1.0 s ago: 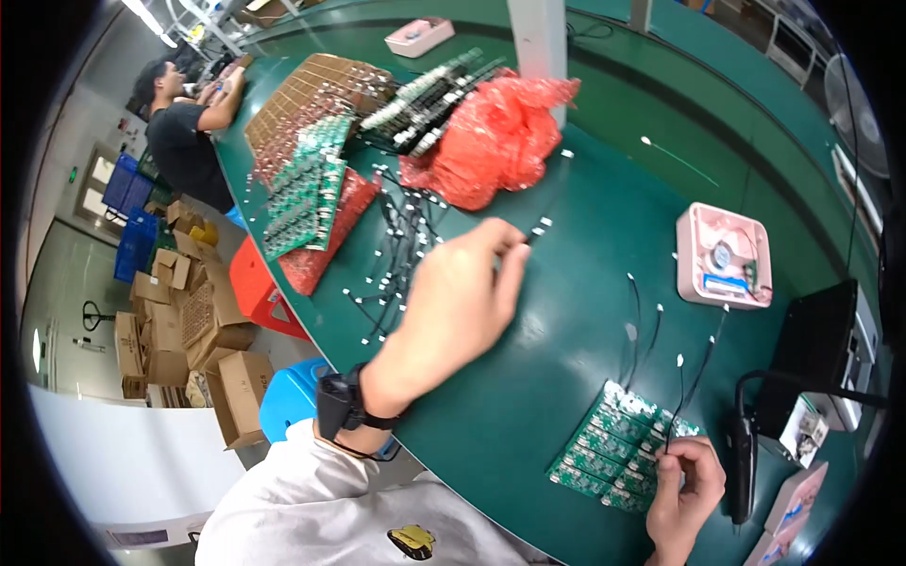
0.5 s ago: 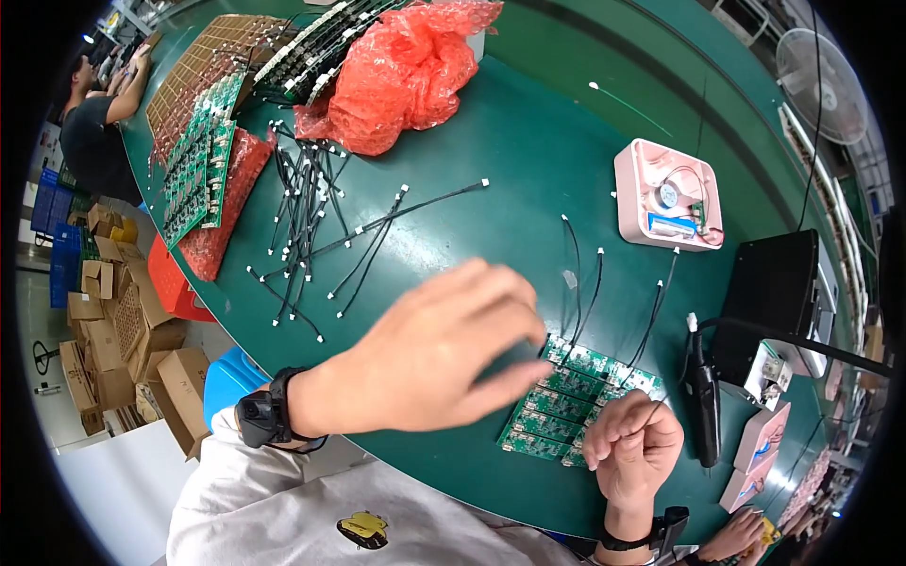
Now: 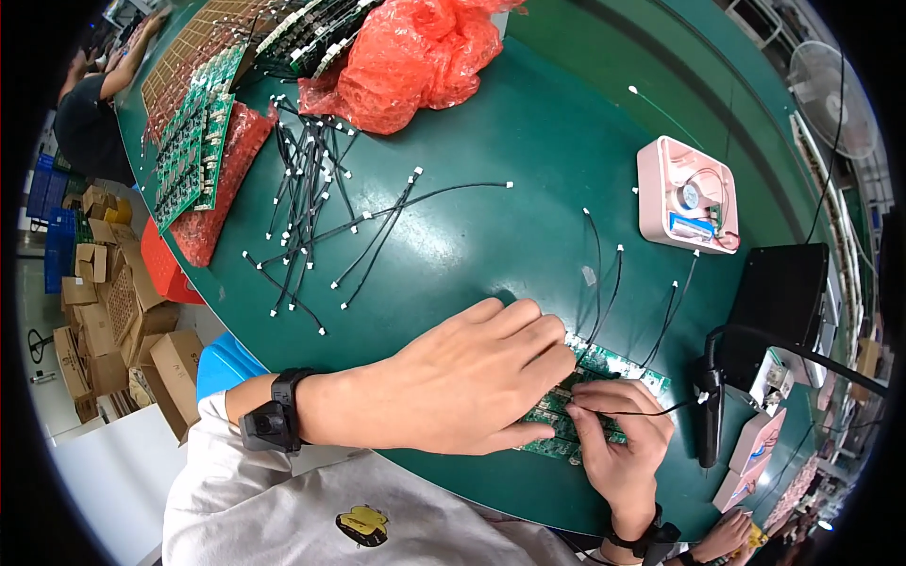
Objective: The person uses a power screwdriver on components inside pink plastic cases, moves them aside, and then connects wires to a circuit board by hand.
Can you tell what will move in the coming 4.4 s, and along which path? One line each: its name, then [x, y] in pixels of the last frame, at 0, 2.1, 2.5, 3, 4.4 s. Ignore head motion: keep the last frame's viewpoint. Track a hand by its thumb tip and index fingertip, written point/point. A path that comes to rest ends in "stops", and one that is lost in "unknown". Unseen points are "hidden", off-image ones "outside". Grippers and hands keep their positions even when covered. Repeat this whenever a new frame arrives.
black wire with white connectors: [640, 413] [591, 307] [590, 294] [574, 284] [574, 284]
black wire with white connectors: [436, 192] [449, 187] [445, 173] [542, 331] [631, 463]
left hand: [544, 431]/[548, 384] [443, 197]/[431, 182] [421, 178]/[418, 176] [515, 303]/[529, 319] [549, 426]/[586, 322]
right hand: [568, 409]/[577, 407] [558, 388]/[579, 388] [554, 381]/[582, 378] [552, 402]/[571, 370] [612, 419]/[616, 413]

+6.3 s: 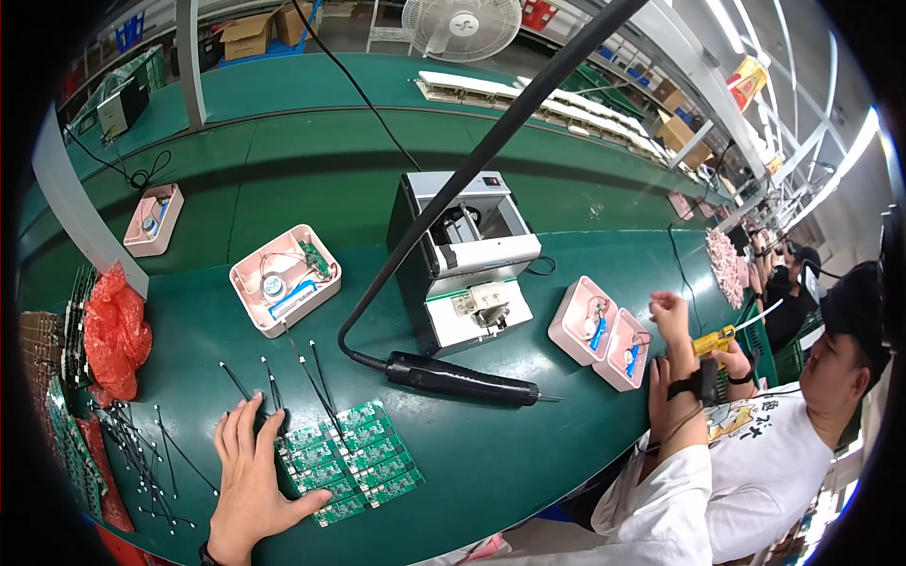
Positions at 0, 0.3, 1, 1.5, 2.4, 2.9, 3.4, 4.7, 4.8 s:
pink plastic case with speaker and battery: [153, 219] [153, 219] [153, 219] [153, 219] [153, 219] [153, 219] [153, 219] [275, 180] [279, 186]
black wire with white connectors: hidden hidden hidden hidden hidden [145, 445] [365, 466] [386, 401] [393, 400]
right hand: [652, 305]/[652, 298] [649, 271]/[652, 261] [591, 295]/[595, 288] [577, 301]/[581, 292] [534, 388]/[534, 382] [419, 457]/[413, 447] [376, 471]/[372, 459] [389, 409]/[384, 396] [400, 403]/[394, 390]

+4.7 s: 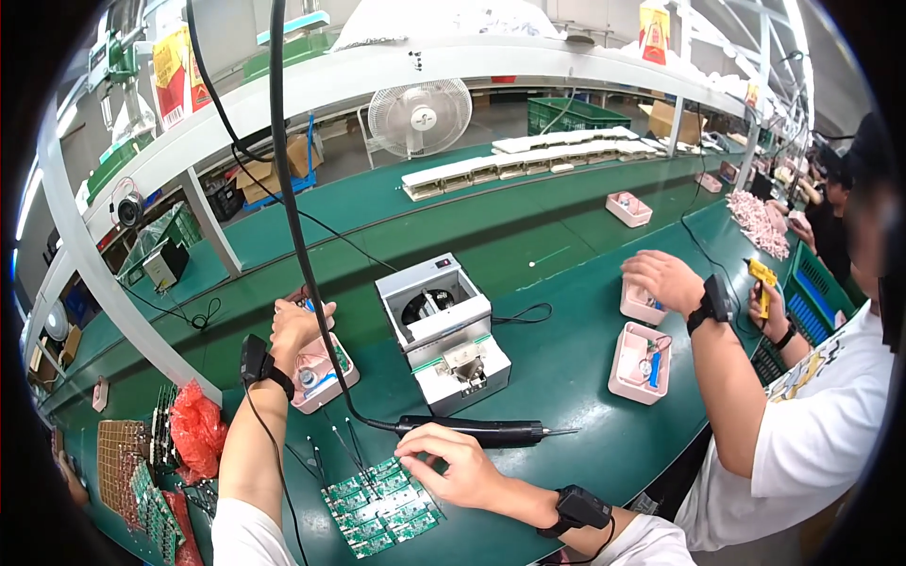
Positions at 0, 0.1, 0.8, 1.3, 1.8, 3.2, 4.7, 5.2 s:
pink plastic case with speaker and battery: [306, 307] [310, 311] [250, 418] stops
black wire with white connectors: [401, 456] [404, 453] [451, 424] [386, 477] [407, 488] [385, 473] hidden hidden
black wire with white connectors: hidden hidden hidden hidden hidden hidden [295, 504] [337, 518]
left hand: [328, 315]/[285, 310] [325, 315]/[284, 311] [258, 442]/[221, 415] [352, 508]/[353, 497] [365, 562]/[362, 528] [381, 545]/[364, 511] [295, 507]/[286, 500] [330, 523]/[328, 518]
right hand: [405, 462]/[398, 452] [411, 456]/[403, 445] [469, 415]/[470, 401] [429, 455]/[427, 447] [420, 503]/[406, 496] [419, 518]/[424, 507] [359, 517]/[350, 503] [365, 520]/[354, 506]

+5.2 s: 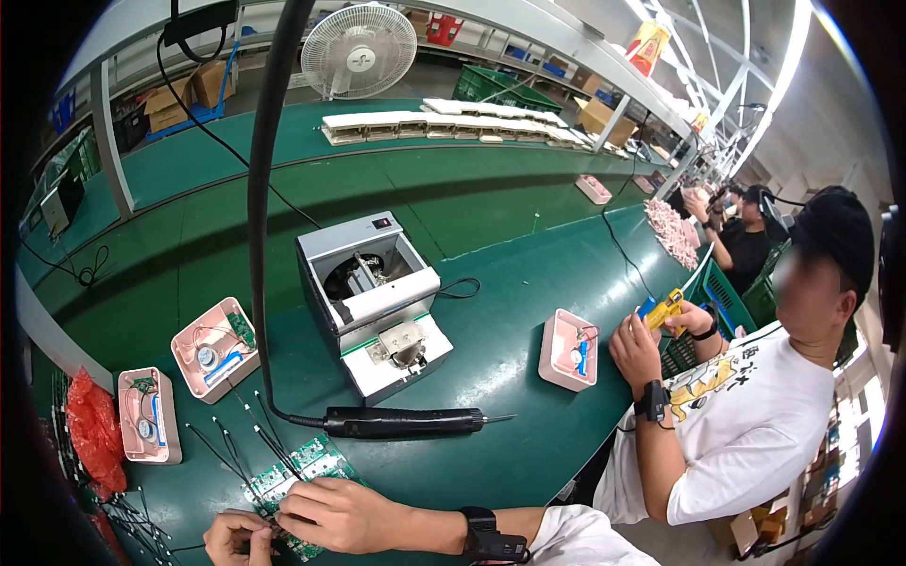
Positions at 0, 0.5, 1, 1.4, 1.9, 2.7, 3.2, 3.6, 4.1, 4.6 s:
black wire with white connectors: [270, 529] [309, 544] [349, 526] [341, 534] [337, 535] [322, 515] [310, 526] [250, 489] [252, 481] [254, 482]
black wire with white connectors: hidden hidden hidden [239, 533] [250, 534] [247, 535] [246, 534] [255, 531] [266, 525] [279, 519]
left hand: [262, 533]/[258, 527] [275, 541]/[276, 535] [311, 546]/[298, 530] [319, 555]/[268, 501] [321, 549]/[272, 502] [313, 548]/[284, 524] [317, 555]/[286, 522] [297, 555]/[270, 525] [291, 551]/[274, 530] [283, 539]/[262, 524]
right hand: [304, 530]/[288, 516] [294, 539]/[285, 529] [332, 539]/[322, 533] [335, 529]/[320, 526] [332, 525]/[314, 523] [330, 526]/[316, 522] [321, 530]/[309, 525] [295, 526]/[300, 518] [300, 533]/[297, 509] [313, 526]/[319, 518]

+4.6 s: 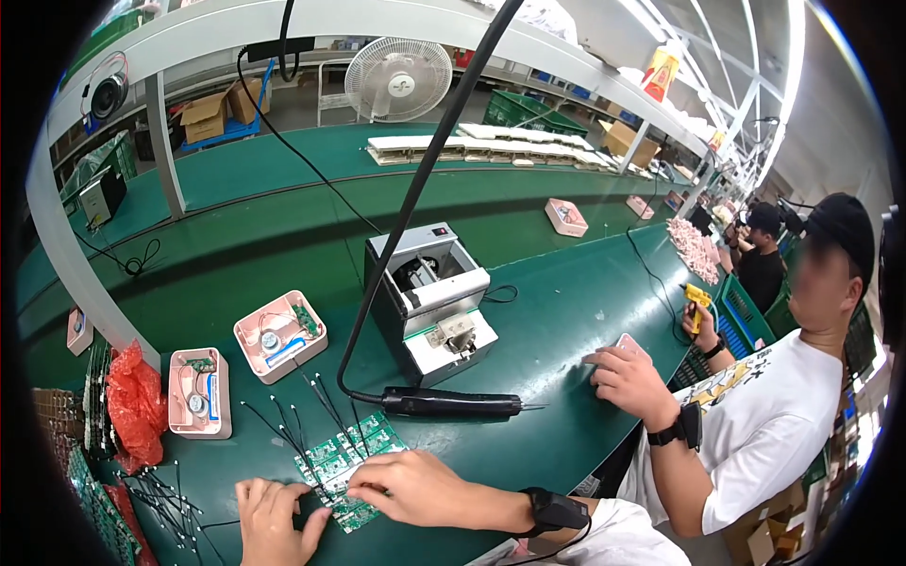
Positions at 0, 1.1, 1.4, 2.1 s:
black wire with white connectors: [323, 494] [339, 484] [353, 515] [442, 490]
left hand: [322, 515]/[304, 499] [304, 495]/[299, 480] [337, 522]/[333, 513] [376, 538]/[373, 523]
right hand: [357, 500]/[363, 494] [410, 506]/[400, 486] [389, 522]/[376, 479] [417, 493]/[410, 491]

